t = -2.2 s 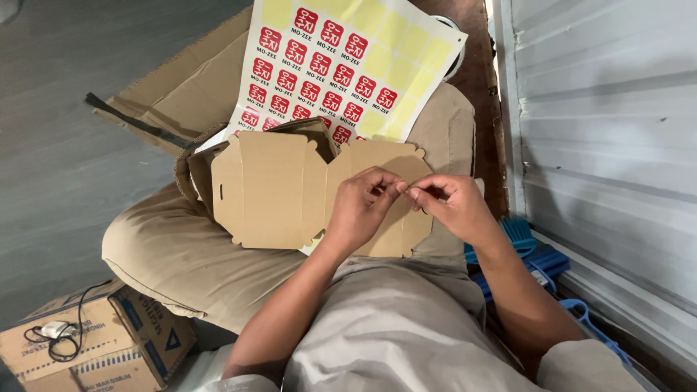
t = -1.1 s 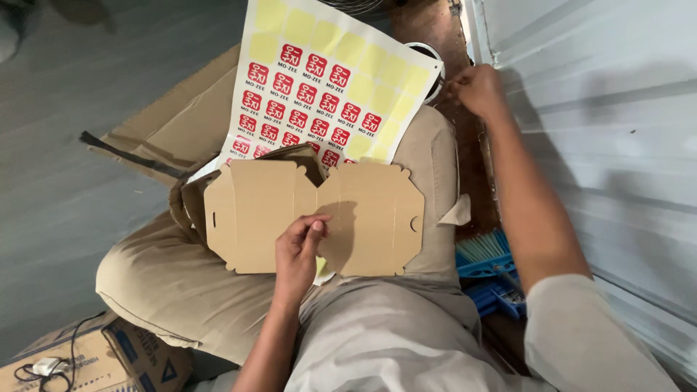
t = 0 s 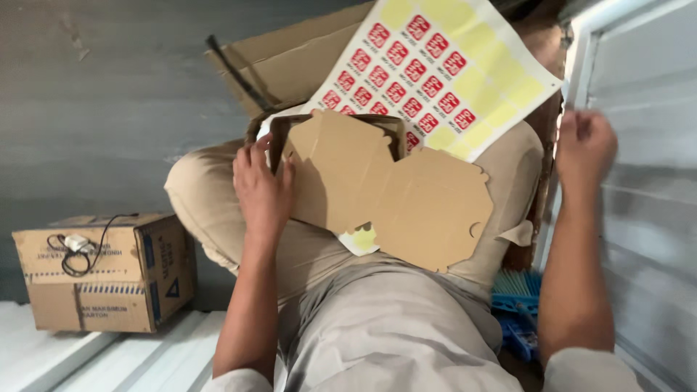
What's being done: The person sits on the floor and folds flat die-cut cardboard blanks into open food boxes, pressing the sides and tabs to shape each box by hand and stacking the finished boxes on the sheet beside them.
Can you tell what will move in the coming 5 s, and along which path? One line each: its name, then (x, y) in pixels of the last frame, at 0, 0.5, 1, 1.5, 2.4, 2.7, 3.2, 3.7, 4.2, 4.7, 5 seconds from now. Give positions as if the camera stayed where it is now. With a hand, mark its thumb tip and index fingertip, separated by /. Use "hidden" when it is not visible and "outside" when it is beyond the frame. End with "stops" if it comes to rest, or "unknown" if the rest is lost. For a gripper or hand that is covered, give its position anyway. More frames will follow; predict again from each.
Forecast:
stack of flat die-cut cardboard blanks: (381, 194) (397, 180) (482, 196) (485, 202) (507, 189) (473, 156) (475, 222) (501, 196) (508, 187) (487, 214) (531, 211)
left hand: (288, 162)/(269, 138) (322, 147)/(305, 138) (404, 189)/(411, 178) (398, 176)/(395, 162) (432, 197)/(437, 174) (372, 141)/(374, 131) (431, 234)/(437, 215) (472, 218)/(463, 209) (491, 203)/(469, 198) (502, 205)/(471, 194) (445, 245)/(466, 186)
right hand: (569, 113)/(569, 121) (489, 177)/(515, 158) (585, 170)/(583, 159) (586, 196)/(581, 173) (589, 171)/(587, 154) (577, 148)/(588, 123) (501, 233)/(488, 189) (518, 179)/(523, 164) (461, 197)/(517, 171) (461, 201)/(489, 172) (565, 174)/(618, 146)

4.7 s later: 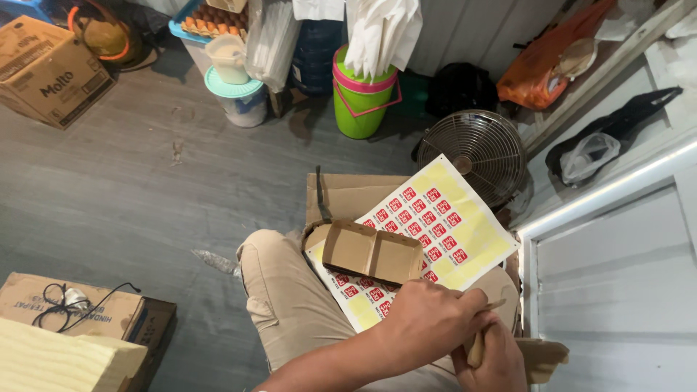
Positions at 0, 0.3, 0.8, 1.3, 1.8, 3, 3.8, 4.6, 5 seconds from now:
stack of flat die-cut cardboard blanks: (479, 343) (515, 340) (518, 322) (531, 356) (536, 341) (507, 316) (507, 265) (486, 265) (491, 269)
left hand: (495, 317)/(470, 309) (461, 320)/(470, 291) (501, 318)/(472, 273) (448, 362)/(483, 334) (458, 350)/(490, 352) (442, 329)/(435, 337) (459, 309)/(436, 289) (446, 315)/(439, 277) (434, 321)/(444, 277)
right hand: (453, 341)/(476, 314) (534, 328)/(567, 309) (493, 335)/(545, 317) (530, 348)/(561, 336) (525, 330)/(553, 318) (526, 311)/(563, 299) (490, 335)/(494, 312) (487, 335)/(484, 310) (532, 334)/(508, 310)

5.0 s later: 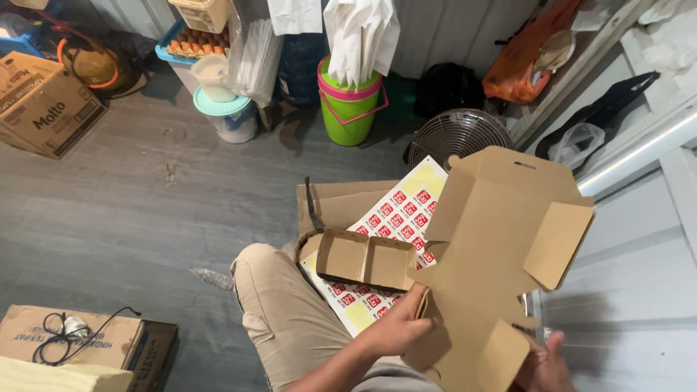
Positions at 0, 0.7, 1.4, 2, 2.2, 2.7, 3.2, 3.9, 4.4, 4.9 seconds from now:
stack of flat die-cut cardboard blanks: (490, 267) (541, 278) (511, 259) (510, 254) (506, 265) (467, 263) (487, 284) (447, 316) (437, 322) (430, 351)
single kraft cardboard food box blank: hidden hidden hidden hidden hidden hidden (493, 273) (575, 301) (588, 323) (551, 290)
left hand: (435, 324)/(443, 279) (485, 375)/(485, 312) (449, 334)/(447, 304) (456, 334)/(442, 291) (457, 353)/(442, 324) (439, 329)/(426, 286) (444, 342)/(443, 303) (418, 315)/(413, 314) (408, 329)/(411, 328) (408, 318)/(409, 294)
right hand: (538, 329)/(512, 307) (498, 335)/(502, 301) (463, 320)/(480, 308) (464, 322)/(482, 308) (459, 327)/(484, 317) (425, 353)/(452, 326) (447, 339)/(452, 328) (626, 374)/(601, 341) (559, 329)/(561, 311) (499, 321)/(514, 297)

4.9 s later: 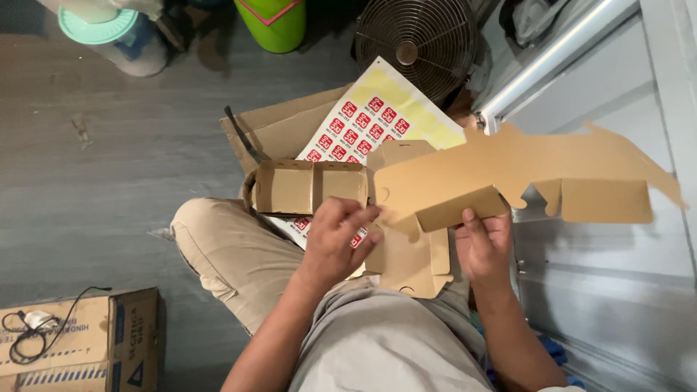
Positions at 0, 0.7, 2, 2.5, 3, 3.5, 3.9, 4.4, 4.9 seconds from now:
single kraft cardboard food box blank: (517, 174) (484, 186) (459, 186) (454, 187) (411, 192) (375, 228) (370, 226) stops
left hand: (377, 236)/(374, 213) (400, 221)/(387, 217) (397, 225)/(392, 217) (400, 233)/(379, 203) (393, 246)/(382, 213) (371, 291)/(381, 275) (369, 291)/(372, 277) (364, 287)/(366, 281) (367, 283)/(370, 274)
right hand: (468, 216)/(481, 189) (427, 218)/(426, 202) (425, 214)/(423, 194) (421, 215)/(412, 200) (402, 263)/(393, 239) (394, 264)/(386, 261) (387, 260)/(379, 263) (385, 261)/(386, 265) (386, 259)/(374, 253)

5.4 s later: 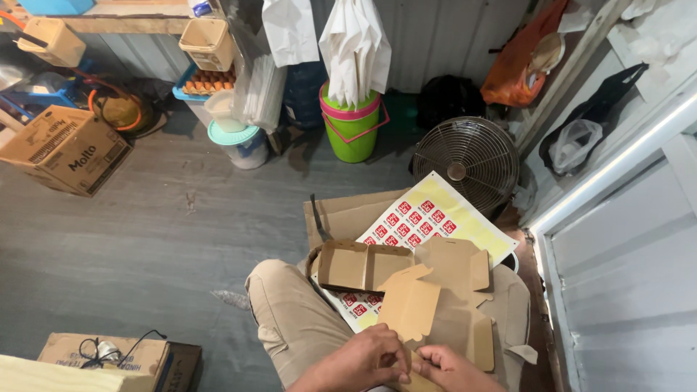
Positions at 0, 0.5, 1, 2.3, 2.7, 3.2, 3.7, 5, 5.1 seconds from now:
single kraft cardboard food box blank: (409, 321) (450, 309) (462, 321) (472, 335) (471, 335) (473, 342) (468, 340) (445, 296) (446, 295)
left hand: (404, 382)/(398, 373) (430, 364)/(410, 311) (407, 329)/(403, 292) (421, 356)/(406, 335) (409, 363)/(395, 342) (416, 371)/(405, 357) (416, 379)/(411, 367) (430, 353)/(444, 329) (429, 353)/(439, 326)
right hand: (416, 367)/(420, 375) (445, 332)/(430, 320) (435, 364)/(427, 357) (430, 353)/(429, 354) (427, 357)/(416, 350) (425, 368)/(413, 364) (413, 372)/(421, 376) (466, 329)/(462, 312) (462, 332)/(460, 310)

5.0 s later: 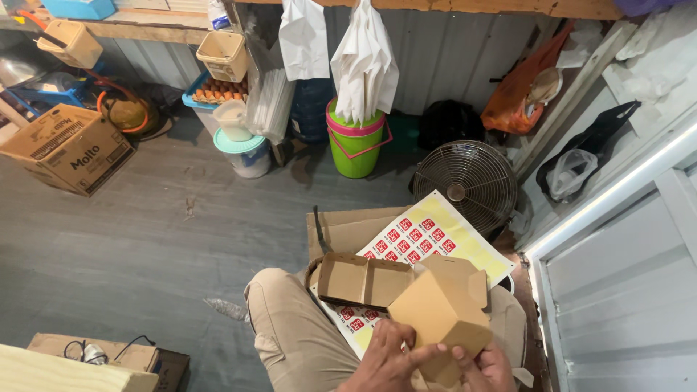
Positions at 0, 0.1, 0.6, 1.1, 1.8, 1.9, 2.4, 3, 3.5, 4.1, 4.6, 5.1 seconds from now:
single kraft cardboard food box blank: (441, 316) (442, 315) (484, 323) (478, 318) (483, 310) (480, 308) (465, 307) (443, 318) (433, 309) (414, 299) (436, 313) (440, 312)
left hand: (424, 373)/(440, 349) (424, 373)/(435, 345) outside/(443, 382) (446, 348)/(432, 346) (450, 341)/(435, 337) (450, 343)/(436, 337) (442, 347)/(430, 338) (433, 369)/(412, 273) (409, 350)/(397, 270) (391, 309)/(409, 306) (404, 321)/(399, 316) (406, 321)/(394, 307)
right hand: (460, 352)/(456, 334) (456, 354)/(455, 332) (470, 362)/(488, 340) (453, 347)/(463, 321) (449, 337)/(456, 312) (449, 336)/(456, 311) (448, 338)/(456, 312) (439, 344)/(447, 317) (433, 348)/(441, 318) (413, 366)/(422, 319) (442, 337)/(429, 317) (440, 340)/(437, 314)

